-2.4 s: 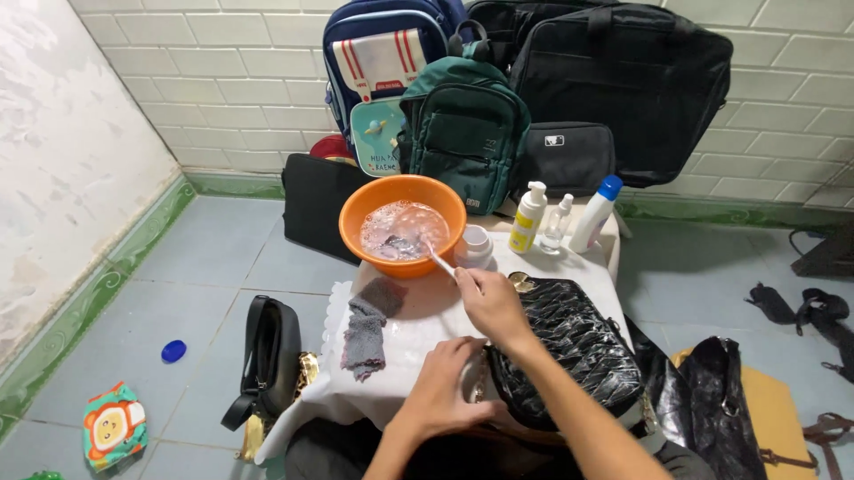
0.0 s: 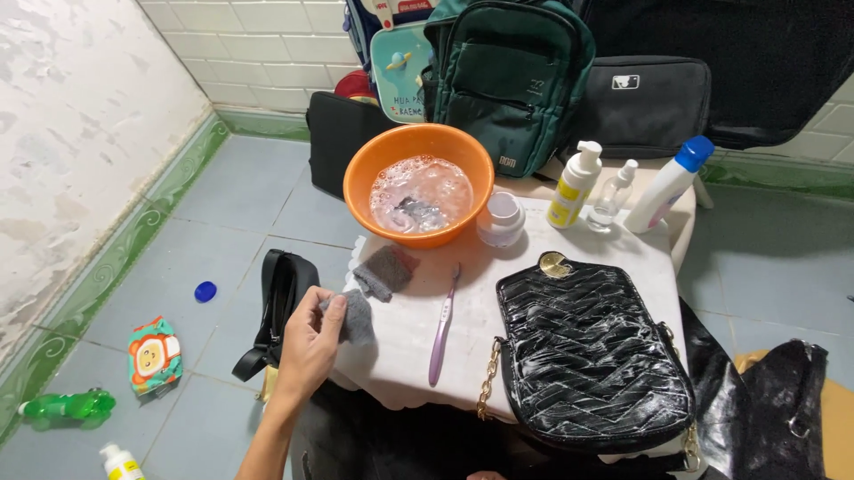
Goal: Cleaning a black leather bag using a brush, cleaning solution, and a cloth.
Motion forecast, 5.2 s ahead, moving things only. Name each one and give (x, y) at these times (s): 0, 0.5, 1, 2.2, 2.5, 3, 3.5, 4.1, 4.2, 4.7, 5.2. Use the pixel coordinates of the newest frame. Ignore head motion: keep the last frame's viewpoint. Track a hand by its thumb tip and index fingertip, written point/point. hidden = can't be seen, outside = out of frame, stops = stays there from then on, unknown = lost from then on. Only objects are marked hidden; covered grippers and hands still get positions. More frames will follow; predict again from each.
gray and pink cloth: (350, 317) (471, 426) (554, 478) (819, 374) (685, 324) (678, 278) (604, 275) (559, 286) (548, 289) (532, 313) (713, 300)
black quilted leather bag with gold clasp: (591, 353) (591, 353) (591, 353) (604, 370) (609, 370) (595, 370) (595, 376) (608, 380) (608, 379) (605, 373) (599, 373)
left hand: (346, 303)/(347, 310) (448, 380)/(457, 413) outside/(571, 430) outside/(538, 354) (586, 444)/(528, 336) (518, 339)/(504, 306) (519, 337)/(510, 313) (518, 336)/(513, 313) (517, 334)/(520, 331) (510, 345)/(516, 352) (515, 341)/(516, 319)

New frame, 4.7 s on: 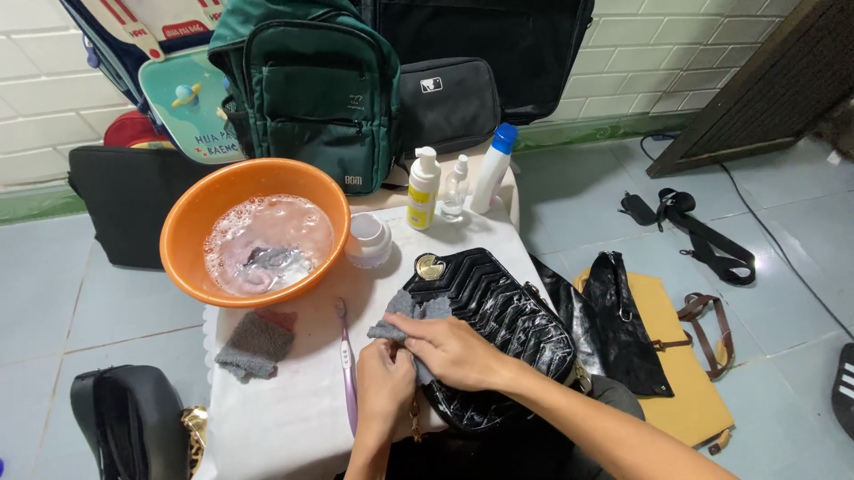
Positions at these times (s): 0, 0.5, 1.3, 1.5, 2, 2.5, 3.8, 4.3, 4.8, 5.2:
gray and pink cloth: (411, 317) (538, 249) (467, 309) (445, 324) (500, 311) (523, 311) (485, 404) (526, 421) (612, 344) (539, 362)
left hand: (402, 353)/(409, 356) (405, 348)/(399, 326) (405, 347)/(404, 338) (403, 355)/(408, 337) (404, 351)/(399, 328) (422, 378)/(411, 337) (411, 372)/(415, 344) (410, 375)/(414, 345) (471, 407)/(428, 342) (499, 448)/(423, 341)
right hand: (417, 344)/(390, 317) (561, 234)/(538, 223) (455, 340)/(437, 309) (437, 352)/(419, 325) (528, 297)/(510, 291) (499, 337)/(491, 304) (463, 457)/(451, 430) (548, 436)/(523, 430) (642, 341)/(613, 318) (562, 367)/(540, 338)

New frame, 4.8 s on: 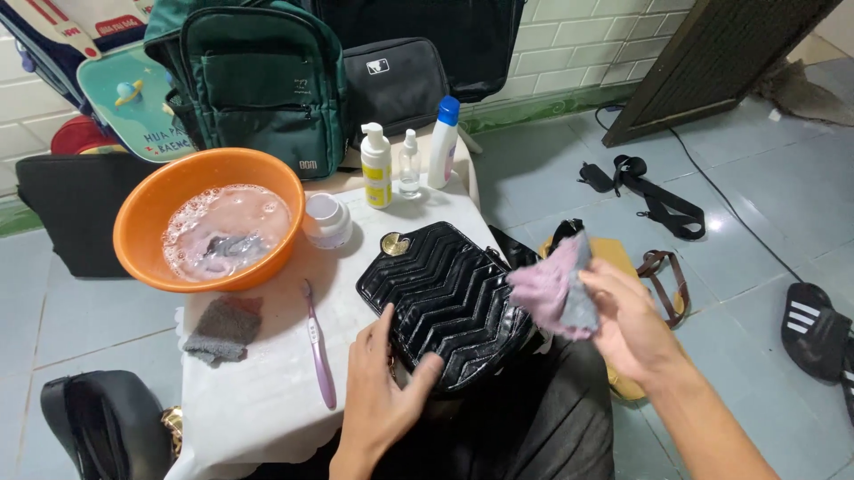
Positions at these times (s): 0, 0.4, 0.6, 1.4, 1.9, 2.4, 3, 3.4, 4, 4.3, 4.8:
gray and pink cloth: (556, 287) (490, 311) (443, 345) (495, 286) (442, 337) (471, 254) (216, 206) (205, 194) (222, 199) (232, 209) (206, 185)
black quilted leather bag with gold clasp: (447, 305) (445, 305) (444, 306) (444, 305) (448, 304) (446, 303) (445, 299) (431, 279) stops
left hand: (433, 362)/(388, 308) (465, 398)/(384, 309) (460, 391)/(386, 309) (430, 375)/(387, 313) (421, 360)/(387, 313) (425, 359)/(389, 312) (410, 358)/(374, 310) (386, 350)/(361, 306) (208, 200)/(211, 198) (218, 221)/(224, 204) (195, 198)/(195, 198)
right hand: (581, 280)/(557, 264) (511, 312)/(490, 288) (455, 376)/(440, 363) (511, 313)/(491, 290) (465, 360)/(437, 341) (495, 268)/(474, 247) (235, 216)/(233, 209) (201, 186)/(213, 198) (234, 191)/(223, 185) (238, 205)/(228, 198) (214, 172)/(215, 182)

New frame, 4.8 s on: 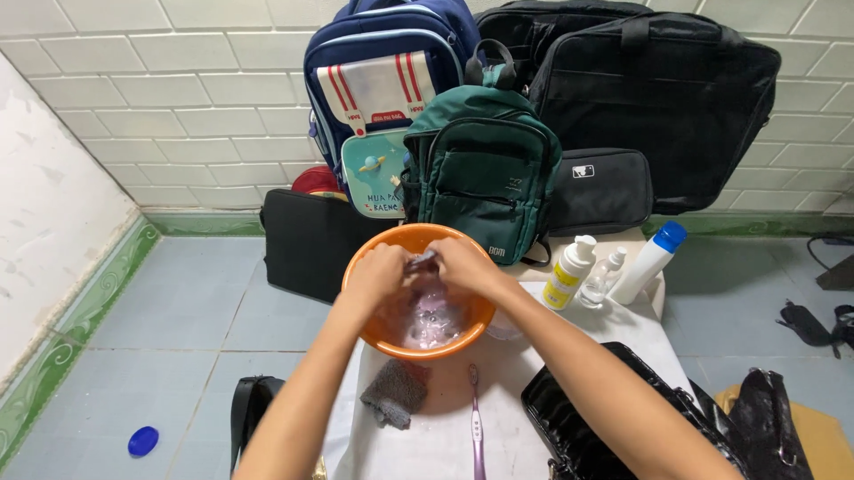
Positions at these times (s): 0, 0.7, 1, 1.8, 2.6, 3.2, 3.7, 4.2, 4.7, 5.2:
gray and pink cloth: (423, 267) (423, 274) (424, 284) (421, 275) (416, 273) (418, 283) (418, 283) (424, 270) (420, 272) (417, 270)
left hand: (411, 276)/(408, 273) (396, 256)/(408, 247) (410, 284)/(416, 281) (415, 278)/(413, 283) (420, 284)/(413, 274) (409, 300)/(410, 292) (412, 281)/(413, 283) (399, 245)/(405, 241) (400, 277)/(407, 280) (389, 255)/(390, 254)
right hand: (435, 260)/(431, 266) (447, 247)/(437, 251) (438, 285)/(434, 279) (440, 289)/(435, 281) (424, 284)/(426, 279) (433, 296)/(430, 291) (433, 288)/(432, 290) (449, 234)/(439, 227) (438, 279)/(431, 284) (440, 239)/(432, 236)

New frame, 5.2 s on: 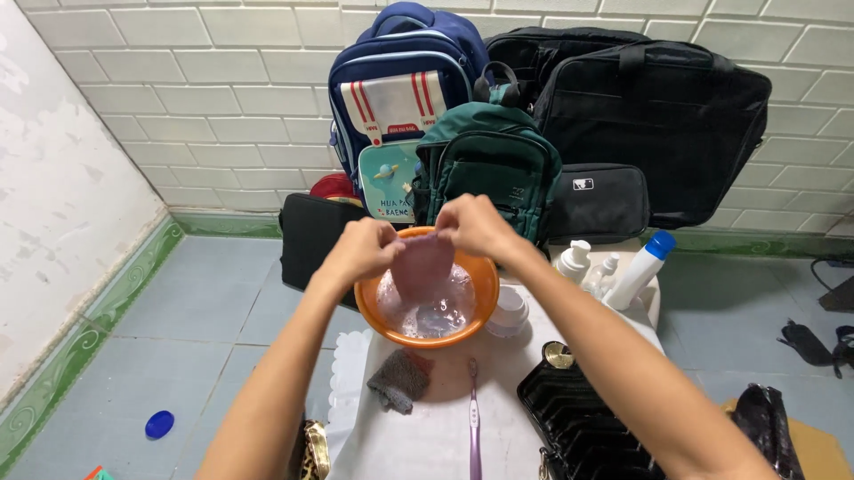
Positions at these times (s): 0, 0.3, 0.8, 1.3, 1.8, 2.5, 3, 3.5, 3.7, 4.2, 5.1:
left hand: (397, 250)/(398, 250) (401, 228)/(397, 235) (418, 254)/(412, 231) (403, 246)/(392, 230) (422, 277)/(411, 243) (420, 264)/(416, 251) (431, 283)/(425, 261) (423, 265)/(422, 266) (429, 278)/(424, 271) (415, 275)/(423, 266) (414, 272)/(413, 276)
right hand: (444, 238)/(437, 235) (441, 220)/(438, 218) (435, 224)/(412, 218) (433, 284)/(428, 231) (430, 284)/(419, 238) (427, 266)/(426, 255) (448, 275)/(442, 263) (453, 256)/(442, 250) (436, 264)/(432, 245) (428, 258)/(439, 268) (427, 271)/(433, 269)

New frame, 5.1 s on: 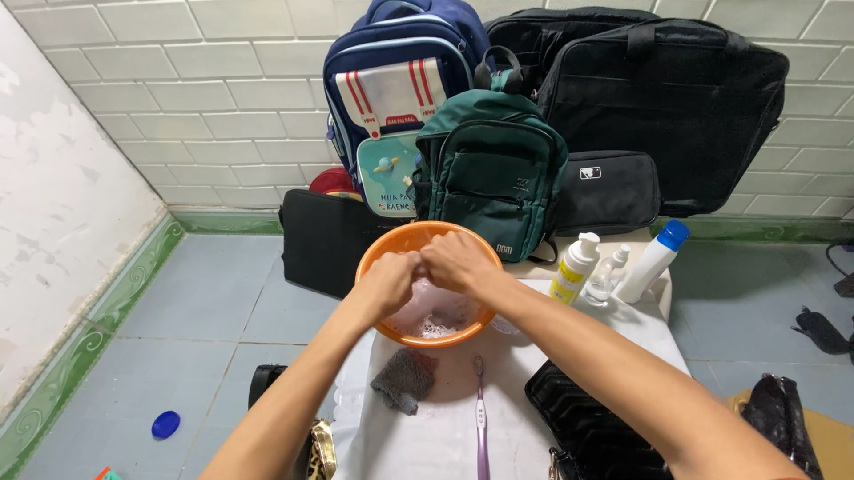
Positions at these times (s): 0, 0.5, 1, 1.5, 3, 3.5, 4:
gray and pink cloth: (419, 264) (410, 254) (413, 264) (428, 263) outside outside outside
left hand: (415, 270)/(414, 274) (417, 266)/(404, 281) (412, 271)/(407, 277) (402, 248)/(411, 245) unknown
right hand: (428, 269)/(435, 266) (423, 261)/(409, 235) (422, 262)/(430, 260) (420, 286)/(453, 273) outside outside outside

